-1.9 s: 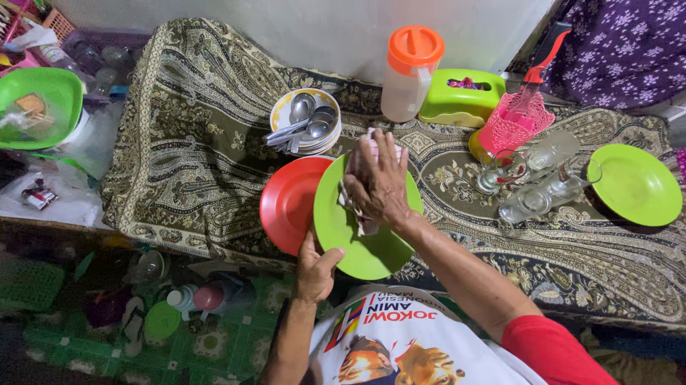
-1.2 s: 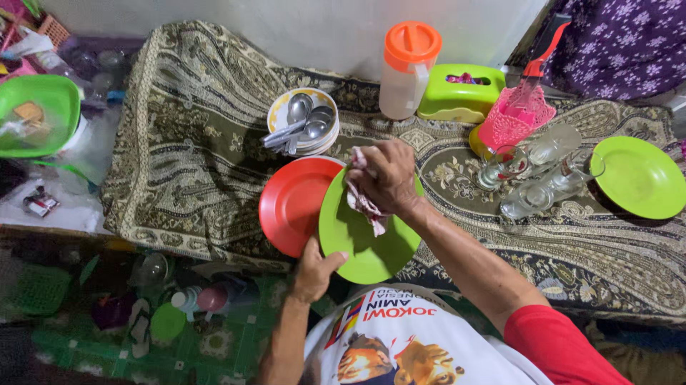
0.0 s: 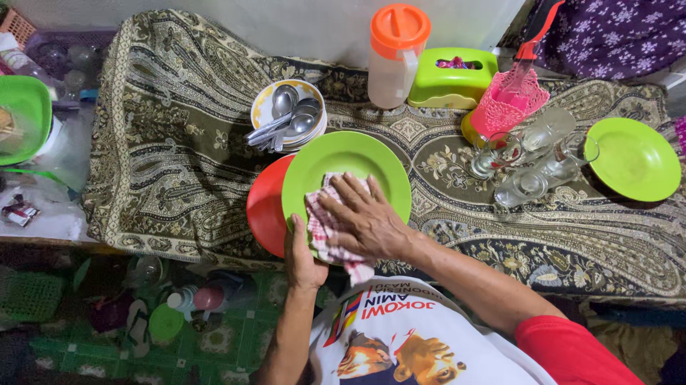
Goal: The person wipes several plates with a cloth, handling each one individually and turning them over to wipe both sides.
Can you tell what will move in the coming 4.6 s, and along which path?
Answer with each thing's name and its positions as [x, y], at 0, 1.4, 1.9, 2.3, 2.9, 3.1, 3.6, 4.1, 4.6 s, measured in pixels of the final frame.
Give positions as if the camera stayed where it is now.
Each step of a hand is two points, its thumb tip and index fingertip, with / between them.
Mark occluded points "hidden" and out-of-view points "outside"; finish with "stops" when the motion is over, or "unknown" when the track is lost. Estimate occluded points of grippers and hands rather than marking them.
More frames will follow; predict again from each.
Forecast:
green plastic plate: [346, 196] [350, 197] [368, 195] [380, 207] [401, 224] [402, 220] [408, 223] [393, 198] [392, 202]
red and white checked cloth: [336, 221] [347, 188] [359, 179] [390, 156] [396, 177] [414, 171] [403, 176] [387, 205] [405, 199]
left hand: [294, 216]/[311, 197] [310, 223]/[320, 206] [327, 226]/[334, 206] [344, 240]/[347, 225] [365, 233]/[374, 221] [369, 237]/[373, 218] [364, 220]/[376, 213] [342, 208]/[357, 192] [339, 208]/[358, 197]
right hand: [331, 241]/[323, 196] [340, 219]/[344, 164] [353, 184]/[380, 144] [375, 165]/[406, 124] [384, 186]/[401, 151] [401, 165]/[426, 134] [392, 182]/[414, 146] [373, 211]/[399, 170] [391, 204]/[413, 165]

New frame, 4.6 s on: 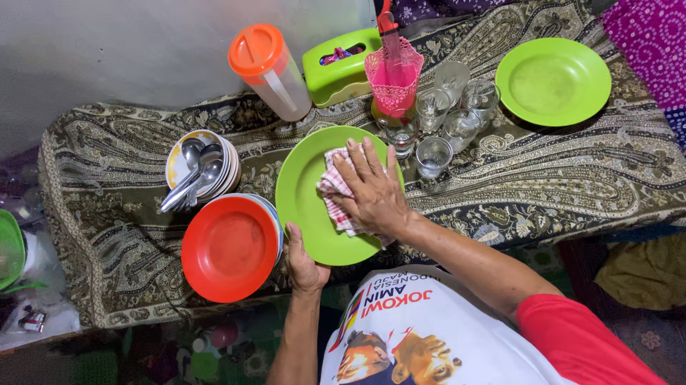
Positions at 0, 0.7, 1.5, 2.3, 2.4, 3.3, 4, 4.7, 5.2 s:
green plastic plate: [340, 196] [326, 195] [344, 204] [353, 211] [355, 219] [362, 202] [336, 199] [331, 190] [340, 190]
red and white checked cloth: [344, 191] [340, 199] [346, 172] [358, 177] [350, 184] [335, 198] [368, 193] [352, 192] [358, 188]
left hand: [289, 224]/[307, 205] [278, 227]/[296, 209] [301, 233]/[314, 220] [316, 233]/[320, 212] [312, 230]/[320, 211] [311, 224]/[323, 206] [290, 223]/[306, 208] [270, 210]/[296, 186] [382, 219]/[368, 181]
right hand: [333, 201]/[337, 156] [330, 210]/[333, 165] [340, 167]/[339, 121] [341, 172]/[340, 132] [343, 182]/[326, 153] [320, 206]/[327, 157] [351, 193]/[365, 145] [389, 150]/[370, 165] [404, 159]/[379, 162]

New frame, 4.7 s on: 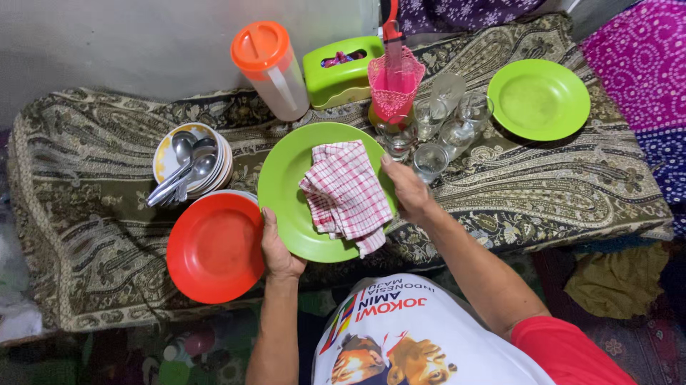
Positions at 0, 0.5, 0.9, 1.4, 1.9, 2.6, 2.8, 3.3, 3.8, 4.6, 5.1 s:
green plastic plate: [327, 191] [334, 192] [337, 193] [341, 192] [341, 194] [363, 176] [360, 181] [370, 171] [369, 179] [357, 187] [367, 179]
red and white checked cloth: [346, 195] [353, 191] [352, 170] [351, 170] [334, 158] [351, 203] [321, 180] [356, 201] [311, 185] [350, 176] [334, 224]
left hand: [265, 207]/[291, 186] [376, 223]/[364, 184] [381, 195]/[361, 157] [380, 195]/[364, 160] [373, 178]/[359, 141] [375, 227]/[373, 196] [353, 198]/[345, 165] [380, 227]/[381, 199] [341, 205]/[338, 177] [383, 192]/[380, 163] [363, 243]/[360, 216]
right hand: [386, 156]/[365, 169] [400, 166]/[374, 167] [399, 170]/[374, 177] [405, 173]/[380, 173] [406, 175]/[381, 187] [428, 164]/[404, 164] [418, 169]/[394, 177] [440, 163]/[413, 165] [430, 167]/[404, 170] [426, 169]/[400, 176] [435, 165]/[409, 165]

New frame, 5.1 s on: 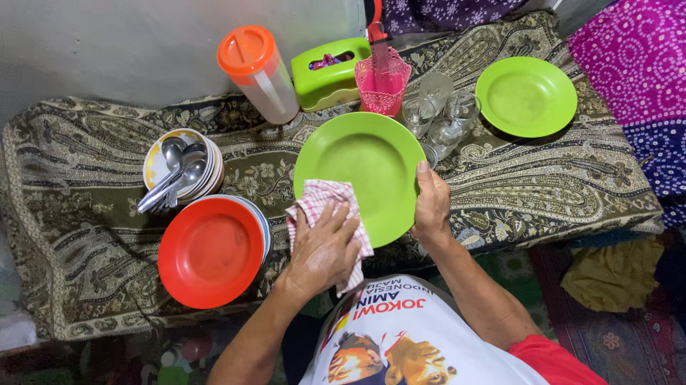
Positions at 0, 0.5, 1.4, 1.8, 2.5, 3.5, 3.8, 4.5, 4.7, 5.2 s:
green plastic plate: [359, 180] [344, 188] [341, 194] [342, 193] [362, 176] [347, 186] [346, 198] [325, 187] [337, 190] [343, 193]
red and white checked cloth: [328, 226] [359, 196] [361, 174] [370, 172] [338, 190] [332, 212] [370, 173] [358, 172] [368, 171] [345, 161]
left hand: [356, 243]/[353, 217] [389, 213]/[389, 185] [392, 195]/[387, 157] [398, 194]/[390, 147] [376, 212]/[367, 175] [287, 201]/[308, 183] [294, 210]/[317, 198] [275, 213]/[291, 194] [289, 212]/[307, 198] [290, 214]/[305, 200]
right hand: [426, 164]/[401, 165] [410, 171]/[387, 173] [409, 174]/[387, 170] [410, 169]/[387, 180] [434, 162]/[406, 165] [327, 232]/[323, 192] [354, 188]/[369, 149] [351, 185]/[360, 149] [356, 183]/[369, 147] [328, 181]/[338, 139]

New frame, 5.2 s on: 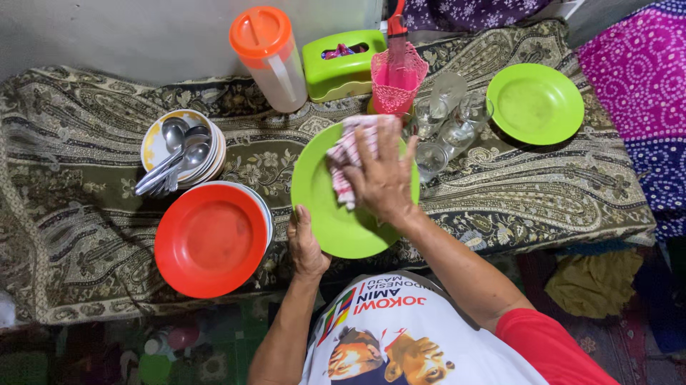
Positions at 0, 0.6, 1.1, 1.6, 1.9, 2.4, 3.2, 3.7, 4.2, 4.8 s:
green plastic plate: [355, 189] [365, 190] [358, 180] [354, 179] [341, 168] [341, 177] [342, 183] [343, 191] [346, 203] [347, 208]
red and white checked cloth: [359, 156] [347, 158] [325, 177] [320, 192] [318, 203] [331, 165] [330, 162] [361, 160] [347, 158] [344, 163]
left hand: [300, 207]/[316, 193] [306, 200]/[329, 202] [291, 196]/[318, 173] [290, 199]/[316, 177] [279, 194]/[301, 175] [286, 202]/[301, 184] [296, 202]/[312, 199] [311, 219]/[318, 204] [310, 216]/[317, 202] [303, 208]/[315, 195]
right hand: [340, 176]/[353, 133] [335, 169]/[353, 126] [316, 200]/[315, 160] [313, 220]/[304, 180] [314, 220]/[309, 177] [319, 185]/[320, 144] [322, 177]/[325, 134] [360, 151]/[355, 105] [344, 179]/[330, 142] [344, 181]/[332, 146]

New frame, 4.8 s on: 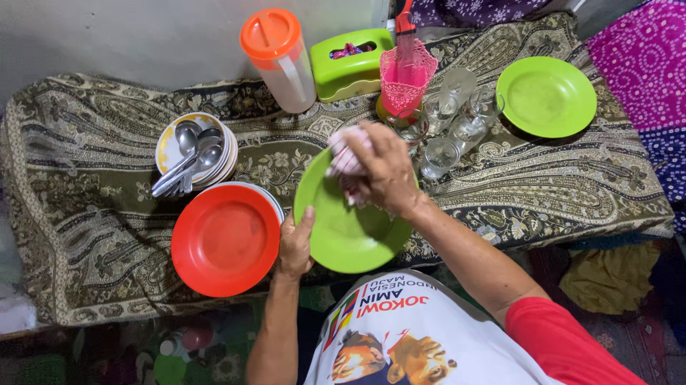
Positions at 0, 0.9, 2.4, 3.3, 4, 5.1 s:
green plastic plate: [354, 207] [351, 194] [333, 200] [359, 188] stops
red and white checked cloth: [350, 163] [360, 166] [363, 187] [323, 167] [329, 197] [360, 192]
left hand: [310, 208]/[321, 195] [299, 212]/[317, 201] [388, 217]/[378, 175] [355, 187]/[335, 152] [353, 217]/[339, 178] [317, 182]/[291, 151]
right hand: [350, 181]/[338, 146] [340, 167]/[363, 125] [393, 181]/[373, 179] [414, 174]/[397, 182] [422, 170]/[404, 179] [432, 169]/[412, 179]

